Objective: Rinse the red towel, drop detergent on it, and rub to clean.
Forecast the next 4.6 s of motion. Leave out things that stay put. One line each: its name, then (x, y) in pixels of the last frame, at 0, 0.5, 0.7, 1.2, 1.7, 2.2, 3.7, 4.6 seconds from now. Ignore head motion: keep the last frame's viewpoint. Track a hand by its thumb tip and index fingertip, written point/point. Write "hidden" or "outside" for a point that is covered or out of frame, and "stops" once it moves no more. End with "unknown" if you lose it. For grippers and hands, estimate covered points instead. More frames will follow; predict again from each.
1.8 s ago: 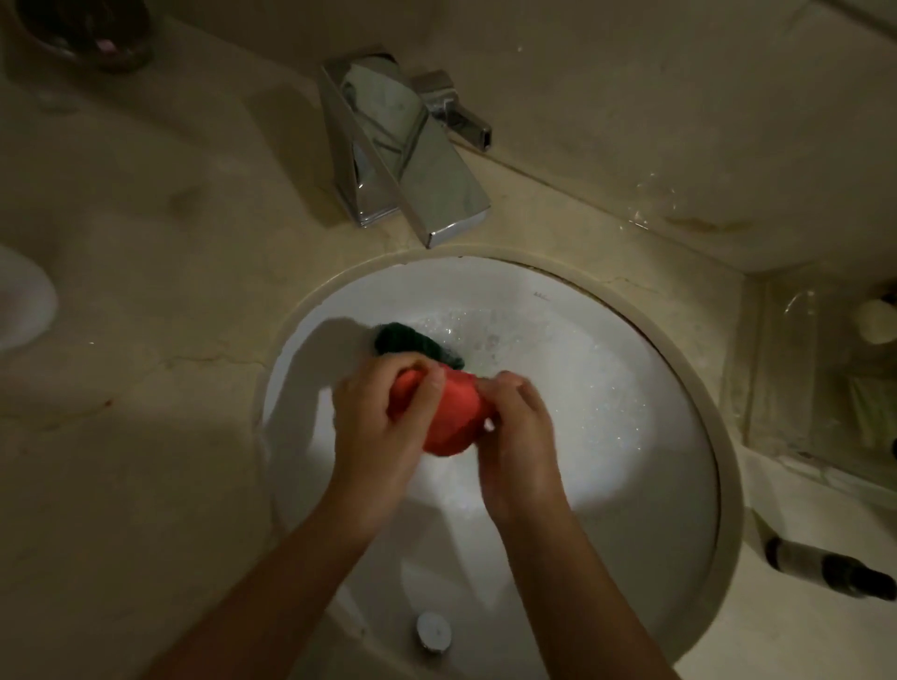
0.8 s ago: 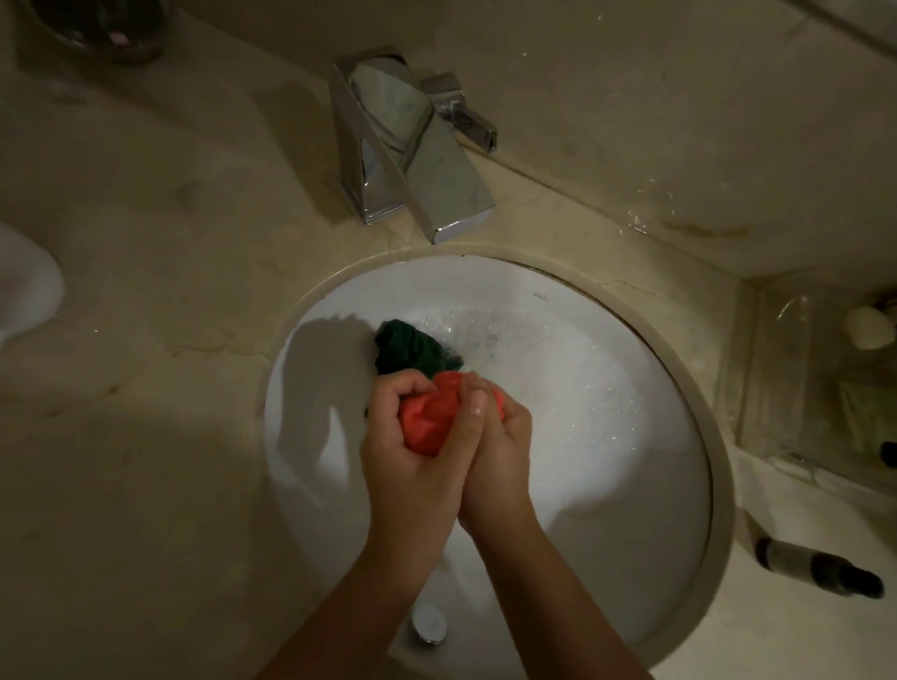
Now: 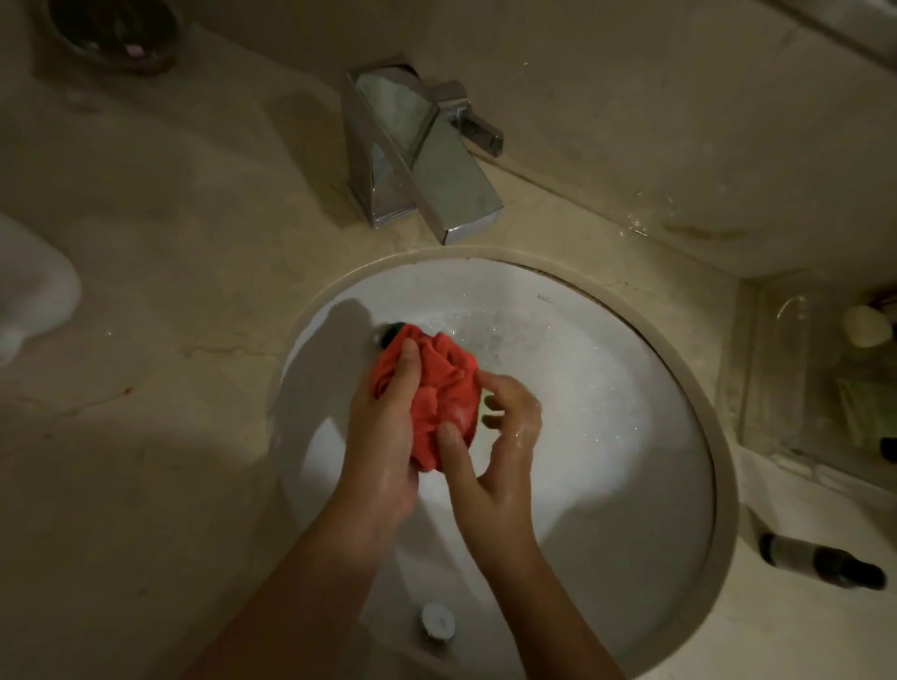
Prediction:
red towel: (432, 393) (444, 399) (429, 356) (446, 315) (437, 307) (414, 306) (432, 297) (462, 327)
left hand: (414, 336)/(425, 336) (432, 350)/(454, 369) (424, 302)/(420, 347) (454, 284)/(443, 269) (451, 279)/(436, 262) (411, 282)/(434, 325) (457, 268)/(432, 262) (485, 327)/(483, 303)
right hand: (438, 421)/(466, 378) (442, 354)/(431, 375) (508, 252)/(494, 251) (479, 118)/(466, 126) (481, 119)/(476, 135) (442, 295)/(425, 318) (450, 278)/(455, 283) (469, 301)/(481, 265)

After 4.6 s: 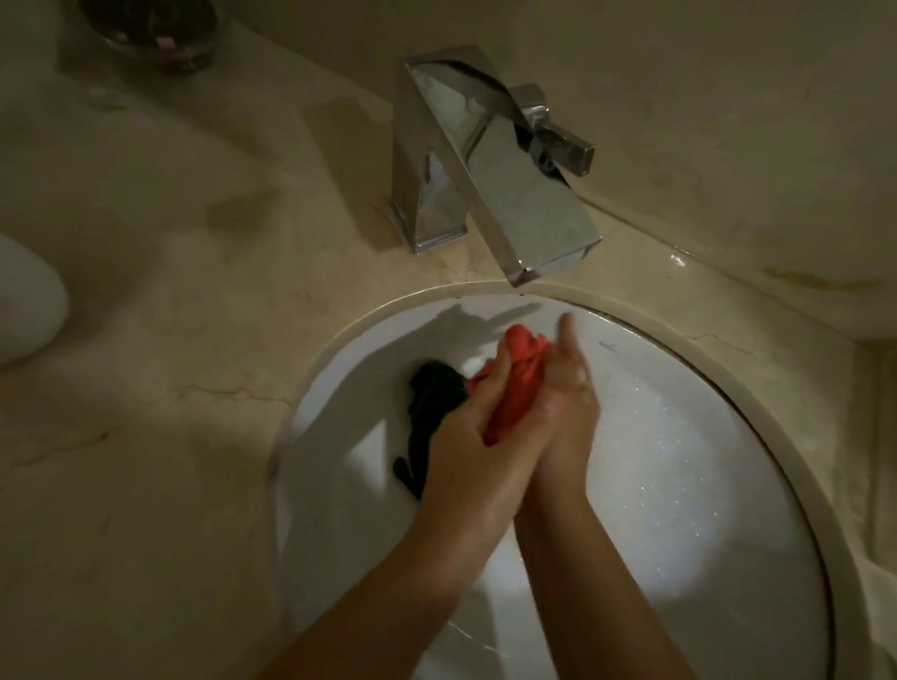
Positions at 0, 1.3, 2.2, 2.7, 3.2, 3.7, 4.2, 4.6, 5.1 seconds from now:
red towel: (514, 380) (494, 398) (465, 408) (504, 366) (510, 363) (497, 395) (496, 445) (501, 387) (484, 400)
left hand: (546, 384)/(543, 351) (487, 306)/(526, 346) (479, 372)/(471, 378) (522, 359)/(468, 308) (536, 372)/(497, 333) (500, 382)/(487, 336) (451, 390)/(460, 404) (490, 330)/(489, 354) (463, 412)/(460, 345)
right hand: (527, 349)/(543, 305) (512, 264)/(499, 304) (496, 256)/(465, 258) (542, 349)/(483, 369) (562, 324)/(549, 315) (520, 327)/(496, 306) (432, 316)/(439, 356) (538, 292)/(490, 309) (522, 376)/(521, 363)

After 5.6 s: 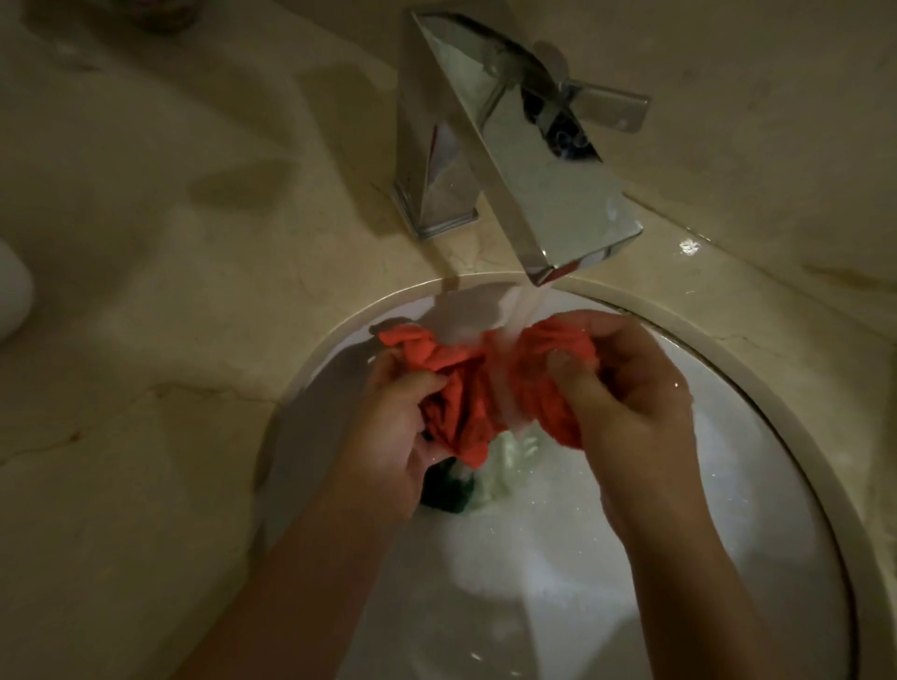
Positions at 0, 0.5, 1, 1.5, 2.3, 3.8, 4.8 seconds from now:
red towel: (488, 386) (500, 415) (501, 413) (473, 410) (470, 416) (481, 401) (478, 378)
left hand: (450, 372)/(453, 339) (516, 318)/(517, 336) (489, 337)/(507, 360) (473, 334)/(489, 337) (457, 347)/(485, 364) (464, 324)/(482, 337) (453, 320)/(479, 345)
right hand: (554, 351)/(546, 332) (510, 329)/(469, 343) (526, 342)/(506, 364) (486, 355)/(495, 344) (479, 353)/(452, 365) (507, 348)/(477, 358) (461, 335)/(440, 350)

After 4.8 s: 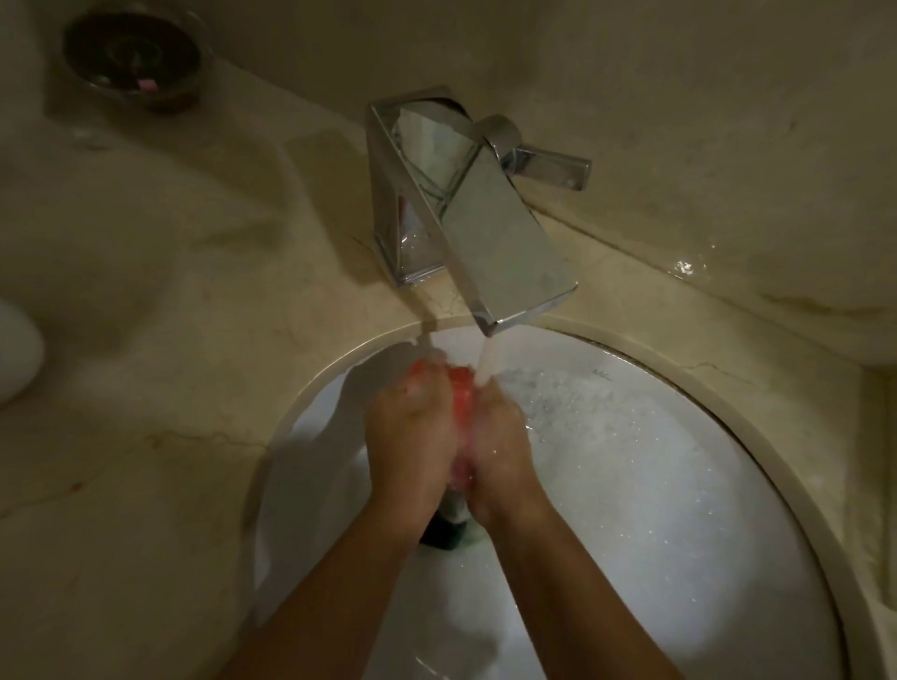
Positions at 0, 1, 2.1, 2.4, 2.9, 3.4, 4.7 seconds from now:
red towel: (460, 414) (462, 418) (474, 430) (459, 413) (472, 431) (455, 448) (451, 437)
left hand: (434, 359)/(459, 382) (450, 400)/(444, 391) (462, 385)/(469, 376) (520, 398)/(470, 362) (447, 380)/(471, 397) (466, 350)/(492, 391) (431, 350)/(437, 367)
right hand: (441, 373)/(423, 388) (492, 379)/(455, 379) (503, 383)/(449, 387) (503, 358)/(452, 377) (468, 386)/(444, 403) (448, 423)/(427, 414) (473, 398)/(436, 418)

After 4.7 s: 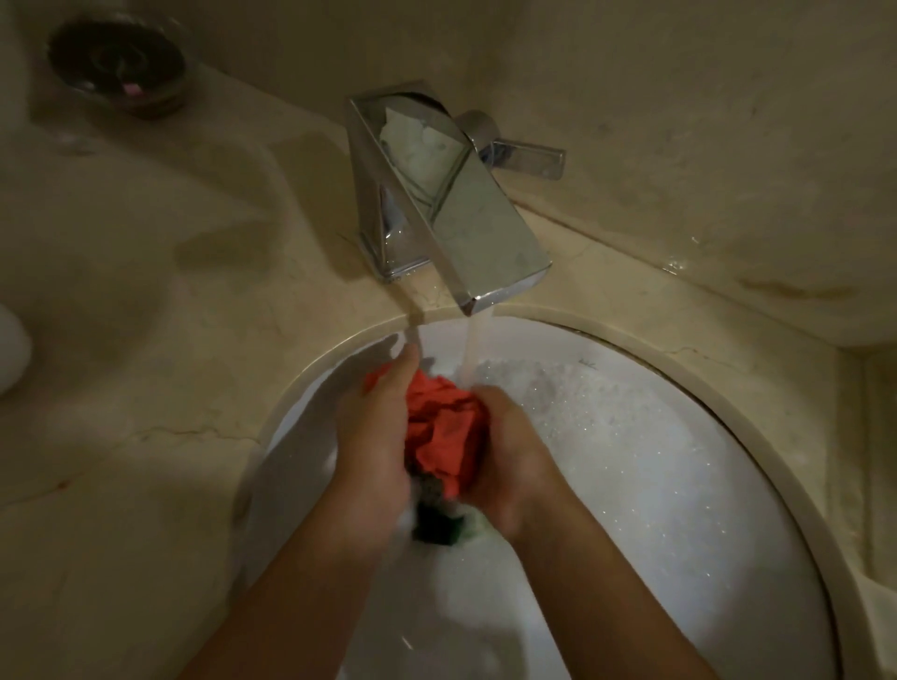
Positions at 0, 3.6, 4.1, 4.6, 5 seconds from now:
red towel: (442, 428) (473, 412) (470, 409) (468, 407) (479, 405)
left hand: (420, 342)/(427, 361) (446, 389)/(452, 375) unknown
right hand: (462, 389)/(426, 409) (510, 378)/(498, 367) unknown

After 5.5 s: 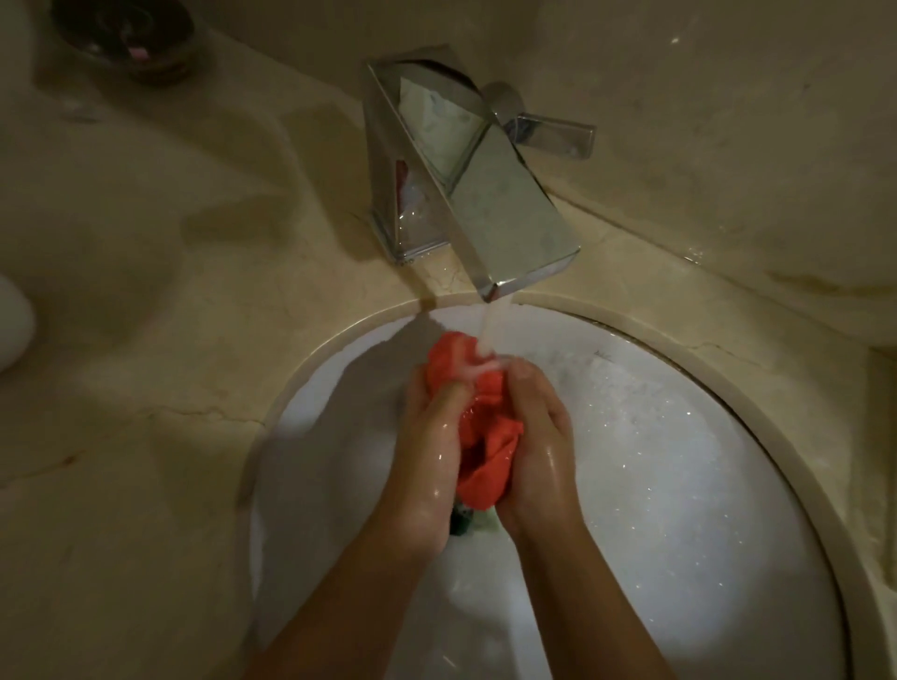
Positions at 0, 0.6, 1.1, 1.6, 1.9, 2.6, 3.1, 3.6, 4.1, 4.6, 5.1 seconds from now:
red towel: (478, 418) (482, 387) (469, 420) (452, 419) (466, 410) (480, 406) (472, 399) (467, 405) (464, 426) (457, 376) (485, 397)
left hand: (482, 373)/(487, 361) (550, 382)/(499, 343) (451, 359)/(467, 366) (442, 364)/(471, 373) (446, 338)/(469, 357) (485, 377)/(469, 359) (488, 383)/(477, 357) (437, 360)/(469, 369) (478, 349)/(470, 360) (474, 352)/(487, 382) (458, 345)/(500, 352)
right hand: (509, 362)/(485, 359) (498, 336)/(457, 357) (466, 377)/(434, 381) (479, 401)/(492, 382) (505, 356)/(468, 367) (521, 409)/(525, 357) (480, 367)/(455, 377) (490, 357)/(451, 368) (494, 421)/(469, 381) (484, 344)/(434, 369) (493, 353)/(503, 360)

